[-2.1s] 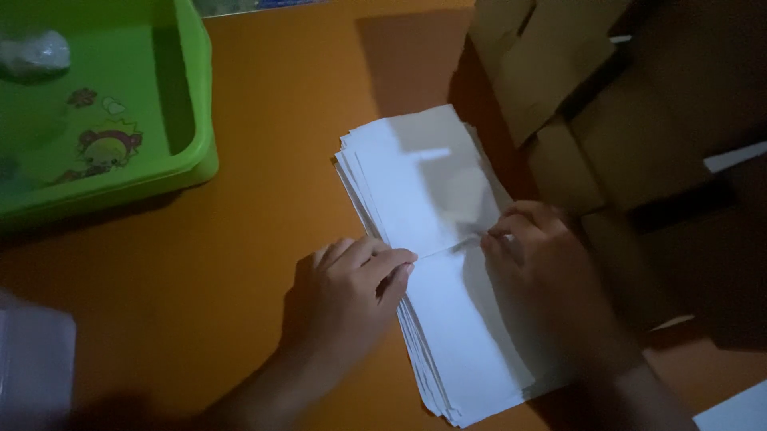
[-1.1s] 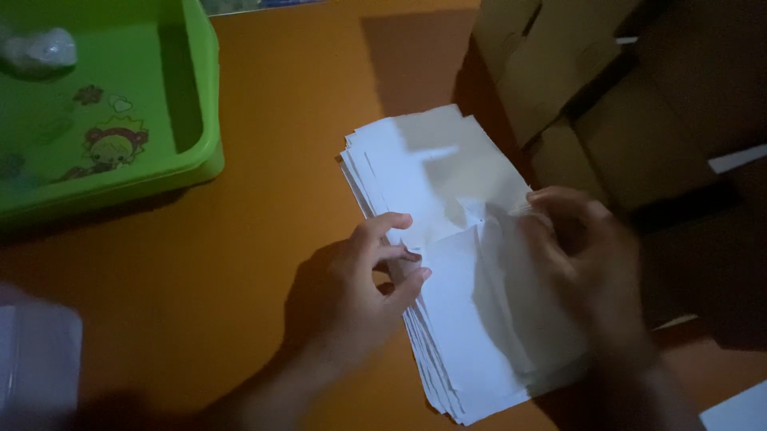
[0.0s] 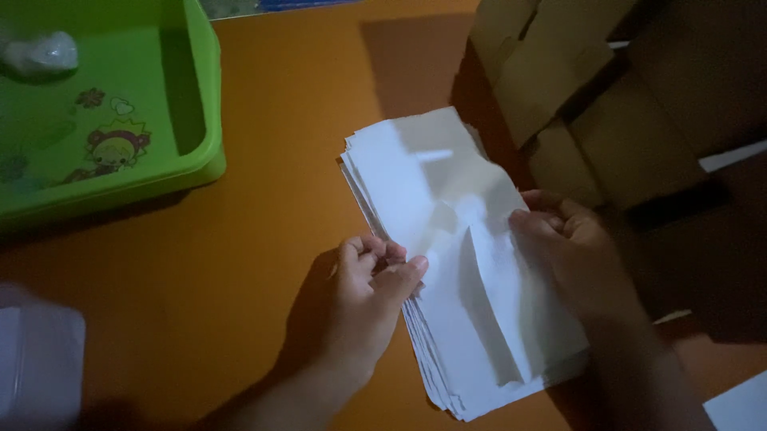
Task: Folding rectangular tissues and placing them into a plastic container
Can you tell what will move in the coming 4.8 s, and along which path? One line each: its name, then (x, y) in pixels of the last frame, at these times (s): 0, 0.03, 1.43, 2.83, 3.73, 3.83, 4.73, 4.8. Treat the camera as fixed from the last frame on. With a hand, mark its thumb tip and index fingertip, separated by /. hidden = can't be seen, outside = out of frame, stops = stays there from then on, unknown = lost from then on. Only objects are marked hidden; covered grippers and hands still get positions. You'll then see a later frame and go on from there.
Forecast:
white rectangular tissue: (467, 239) (469, 237) (459, 218) (274, 297) (279, 310) (281, 306) (271, 322) (281, 335)
left hand: (420, 259)/(396, 261) (419, 260)/(393, 256) (407, 237)/(392, 279) (227, 341)/(224, 297) (203, 340)/(205, 294) (205, 339)/(211, 293) (175, 344)/(197, 328) (170, 346)/(195, 325)
right hand: (518, 217)/(521, 205) (518, 218)/(521, 205) (514, 225)/(506, 187) (300, 302)/(298, 290) (313, 302)/(306, 301) (318, 299)/(311, 297) (307, 321)/(315, 322) (323, 310)/(313, 282)

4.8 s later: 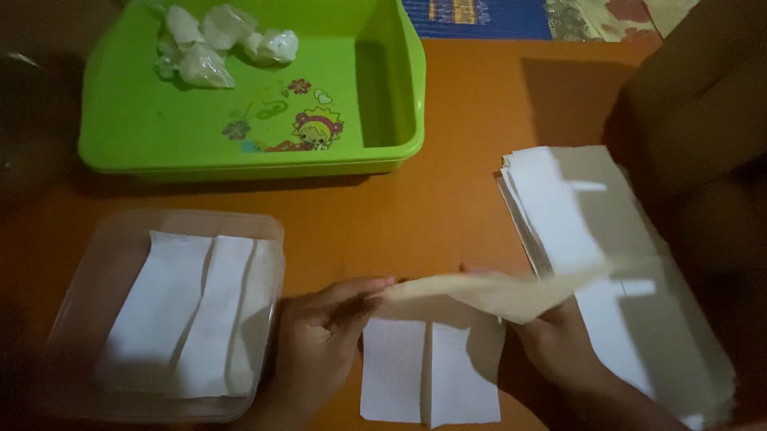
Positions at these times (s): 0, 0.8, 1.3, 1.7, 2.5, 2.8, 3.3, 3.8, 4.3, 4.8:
white rectangular tissue: (437, 314) (434, 348) (429, 340) (429, 346) (432, 352) (430, 356) (431, 355) (427, 362) stops
left hand: (378, 296)/(390, 284) (361, 289)/(379, 277) (346, 284)/(370, 285) (362, 285)/(358, 277) (398, 333)/(394, 297) (404, 349)/(386, 287) (378, 347)/(370, 287) (355, 330)/(371, 301) (360, 323)/(374, 285) (346, 324)/(366, 281)
right hand: (478, 301)/(462, 275) (491, 286)/(486, 282) (502, 270)/(490, 257) (489, 280)/(492, 251) (474, 281)/(471, 260) (443, 315)/(435, 283) (393, 354)/(388, 295) (409, 352)/(389, 301) (435, 307)/(420, 266) (433, 311)/(416, 277)

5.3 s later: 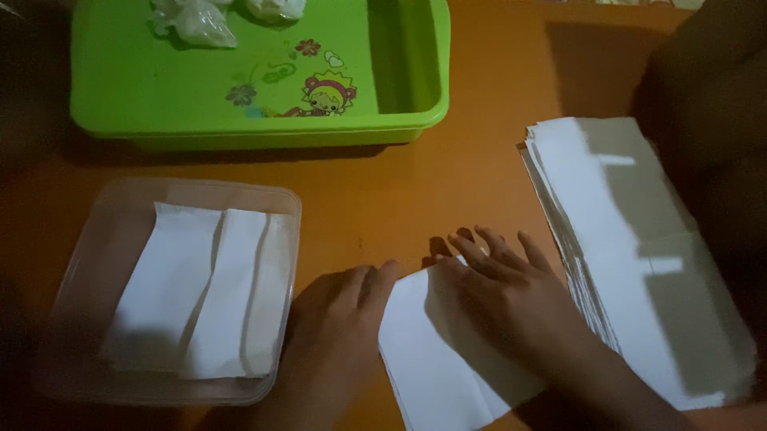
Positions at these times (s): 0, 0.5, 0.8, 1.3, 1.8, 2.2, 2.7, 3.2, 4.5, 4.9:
left hand: (374, 303)/(391, 269) (359, 309)/(389, 269) (393, 309)/(407, 273) (376, 309)/(390, 291) (389, 306)/(382, 304) (360, 305)/(386, 284) (371, 304)/(402, 262) (356, 317)/(402, 262) (335, 304)/(373, 278) (354, 300)/(381, 274)
right hand: (461, 289)/(440, 254) (458, 290)/(440, 265) (458, 298)/(441, 266) (456, 291)/(440, 265) (457, 294)/(441, 265) (465, 289)/(447, 251) (467, 261)/(464, 249) (479, 256)/(474, 236) (481, 261)/(457, 241) (471, 269)/(457, 260)

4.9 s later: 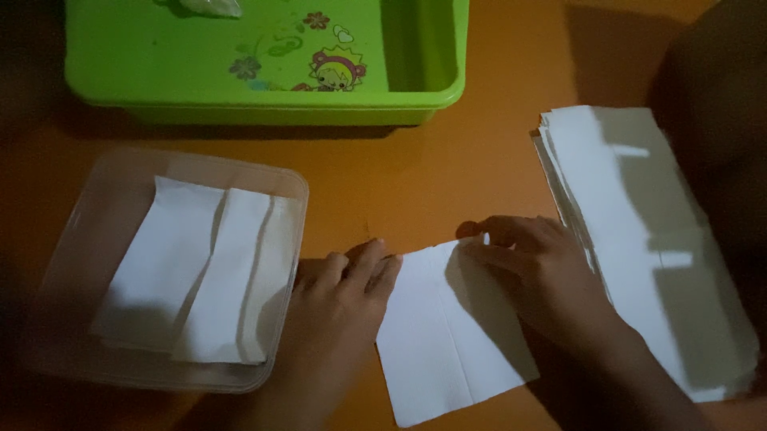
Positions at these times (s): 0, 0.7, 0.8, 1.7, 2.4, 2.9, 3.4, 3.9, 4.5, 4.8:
white rectangular tissue: (452, 328) (452, 329) (452, 329) (454, 329) (451, 330) (450, 330) (451, 330) (450, 334) (448, 324) (454, 294)
left hand: (359, 285)/(388, 259) (365, 287)/(377, 254) (357, 284)/(368, 254) (378, 315)/(387, 265) (368, 302)/(382, 266) (368, 304)/(382, 265) (366, 307)/(382, 267) (383, 305)/(383, 293) (413, 279)/(417, 273) (390, 262)/(392, 248)
right hand: (479, 257)/(466, 248) (484, 257)/(470, 241) (487, 255)/(472, 238) (400, 325)/(403, 269) (464, 291)/(483, 234) (411, 328)/(417, 260) (455, 304)/(473, 240) (470, 274)/(466, 250) (477, 298)/(470, 253) (504, 291)/(492, 248)

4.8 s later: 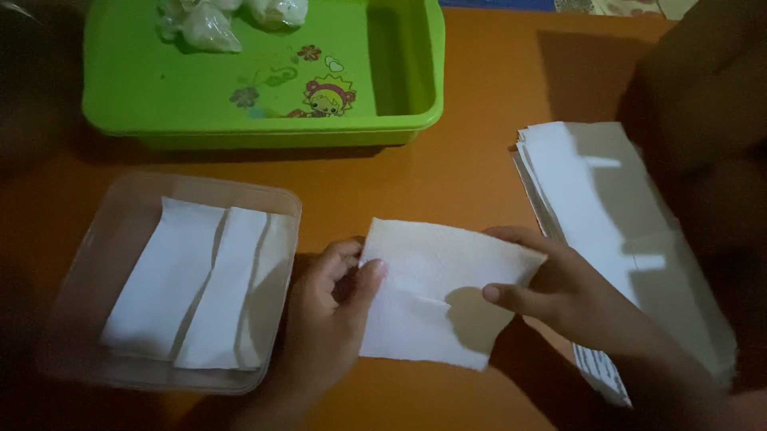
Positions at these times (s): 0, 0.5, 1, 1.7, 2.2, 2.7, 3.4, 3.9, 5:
white rectangular tissue: (439, 297) (433, 277) (442, 271) (451, 288) (441, 299) (436, 290) (439, 300) stops
left hand: (377, 267)/(379, 255) (379, 267)/(373, 232) (385, 281)/(390, 268) (365, 282)/(390, 264) (379, 279)/(390, 266) (378, 283)/(392, 274) (389, 291)/(384, 310) (371, 316)/(369, 317) (387, 330)/(362, 325)
right hand: (486, 293)/(474, 253) (483, 298)/(483, 233) (498, 276)/(490, 249) (518, 251)/(491, 240) (500, 264)/(489, 245) (506, 263)/(500, 240) (400, 363)/(392, 303) (408, 347)/(388, 311) (438, 299)/(440, 246)

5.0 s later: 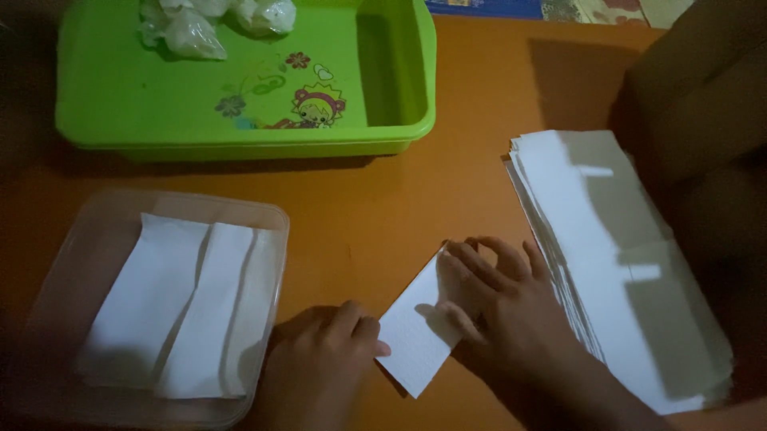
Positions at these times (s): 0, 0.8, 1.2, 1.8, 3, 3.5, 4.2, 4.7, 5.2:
white rectangular tissue: (431, 317) (433, 318) (432, 316) (432, 316) (429, 322) (432, 325) (449, 322) (465, 312) (455, 336)
left hand: (383, 345)/(357, 341) (389, 357)/(359, 347) (396, 365)/(359, 340) (388, 363)/(356, 343) (404, 356)/(380, 320) (405, 356)/(397, 299) (421, 328)/(402, 334) (416, 325)/(415, 305) (376, 382)/(391, 325)
right hand: (436, 313)/(438, 258) (433, 339)/(418, 280) (449, 302)/(446, 251) (422, 369)/(403, 307) (459, 303)/(458, 266) (458, 306)/(472, 246) (488, 286)/(480, 258) (509, 268)/(500, 275) (516, 273)/(519, 291)

